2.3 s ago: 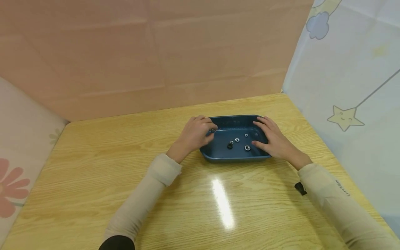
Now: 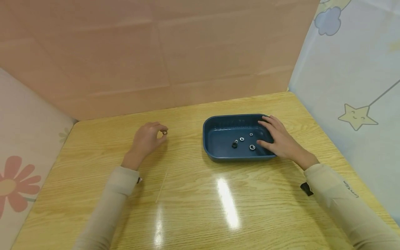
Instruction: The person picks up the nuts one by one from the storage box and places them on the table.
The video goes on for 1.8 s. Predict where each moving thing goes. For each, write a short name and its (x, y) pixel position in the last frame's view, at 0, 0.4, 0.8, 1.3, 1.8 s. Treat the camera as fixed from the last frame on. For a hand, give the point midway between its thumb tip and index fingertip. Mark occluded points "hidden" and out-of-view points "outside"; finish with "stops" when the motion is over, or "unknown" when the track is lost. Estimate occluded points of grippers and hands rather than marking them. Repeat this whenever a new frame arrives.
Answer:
silver hex nut: (165, 133) (158, 136) (154, 139) (151, 142) (152, 142)
left hand: (168, 134) (161, 138) (156, 140) (153, 144) (154, 144)

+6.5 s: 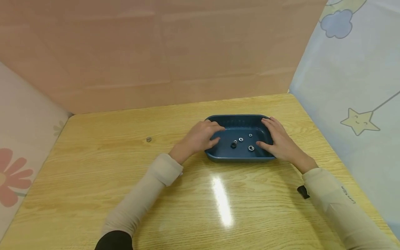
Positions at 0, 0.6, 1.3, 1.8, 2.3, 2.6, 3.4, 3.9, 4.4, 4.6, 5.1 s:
black hex nut: (233, 146) (233, 146) (233, 146) (233, 146) (234, 144) (234, 144) (235, 144) (235, 144) (236, 142) (233, 139) (224, 135)
left hand: (225, 136) (231, 137) (237, 141) (238, 143) (241, 145) (241, 146) (241, 148) (242, 147) (243, 143) (240, 141) (230, 136)

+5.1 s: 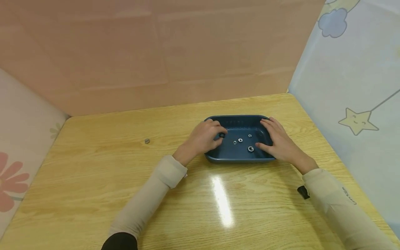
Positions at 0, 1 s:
black hex nut: (222, 135) (197, 130)
left hand: (228, 137) (203, 132)

